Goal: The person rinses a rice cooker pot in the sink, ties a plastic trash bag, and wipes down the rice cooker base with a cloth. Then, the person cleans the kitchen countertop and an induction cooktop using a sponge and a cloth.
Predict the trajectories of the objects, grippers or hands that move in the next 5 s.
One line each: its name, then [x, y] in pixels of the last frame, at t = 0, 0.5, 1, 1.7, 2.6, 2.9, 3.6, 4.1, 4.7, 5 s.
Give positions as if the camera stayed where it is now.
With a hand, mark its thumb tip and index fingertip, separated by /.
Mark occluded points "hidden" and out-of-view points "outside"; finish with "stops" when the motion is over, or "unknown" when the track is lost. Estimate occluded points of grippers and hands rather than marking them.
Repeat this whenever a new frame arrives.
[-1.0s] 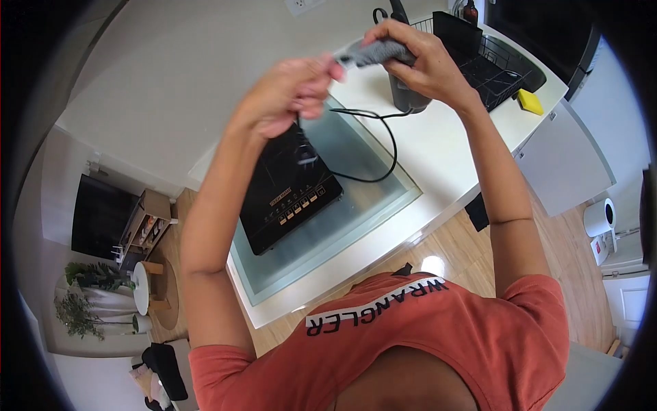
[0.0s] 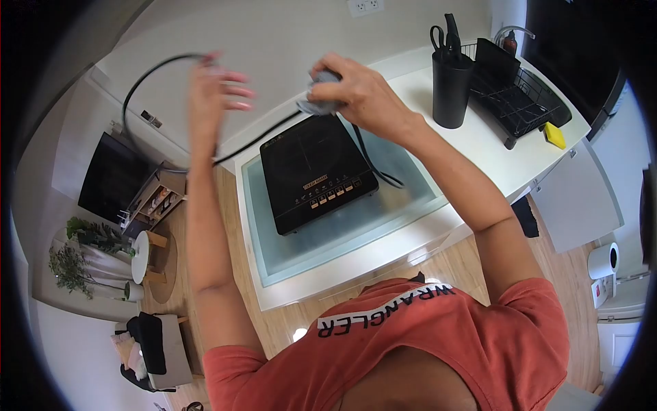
black power cord: [241, 150] [327, 136] [239, 118] [358, 132] [340, 85] [326, 88] [293, 110] [289, 121] [285, 125] [296, 122]
gray cloth: [321, 92] [338, 95] [380, 130] [334, 82] [347, 103] [339, 101] [311, 106] [307, 116] [284, 109] [322, 98]
left hand: [222, 68]/[224, 54] [252, 89]/[286, 79] [106, 141]/[103, 135] [321, 85]/[337, 107] [318, 71]/[312, 83] [304, 81]/[303, 93] [289, 114]/[294, 118] [275, 128]/[272, 129] [276, 138]/[273, 143] [278, 143]/[269, 148]
right hand: [339, 95]/[317, 94] [338, 107]/[335, 86] [383, 139]/[378, 125] [331, 89]/[333, 76] [332, 103]/[356, 100] [321, 99]/[350, 86] [311, 112]/[304, 96] [311, 120]/[308, 120] [284, 111]/[282, 107] [319, 86]/[319, 83]

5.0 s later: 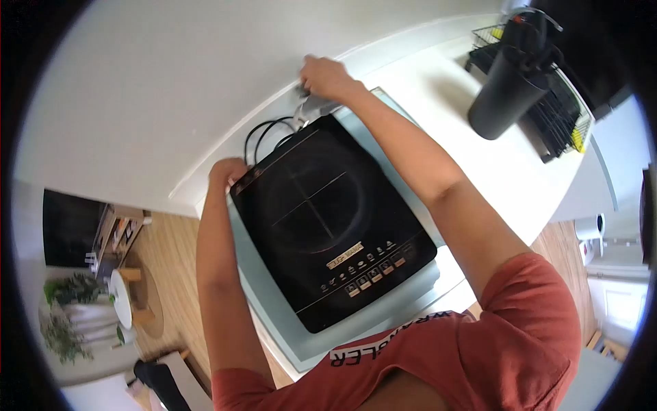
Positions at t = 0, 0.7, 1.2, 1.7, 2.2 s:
gray cloth: [316, 100] [518, 221] [568, 178] [569, 195] [580, 148]
yellow sponge: [578, 140] [578, 140] [578, 140] [579, 141] [574, 115]
left hand: [252, 173]/[239, 181] [307, 164]/[281, 163] [550, 242]/[541, 237] [589, 168]/[595, 157] [593, 132]/[589, 114]
right hand: [310, 81]/[307, 76] [502, 234]/[507, 217] [561, 176]/[574, 176] [562, 208]/[565, 194] [580, 159]/[580, 149]

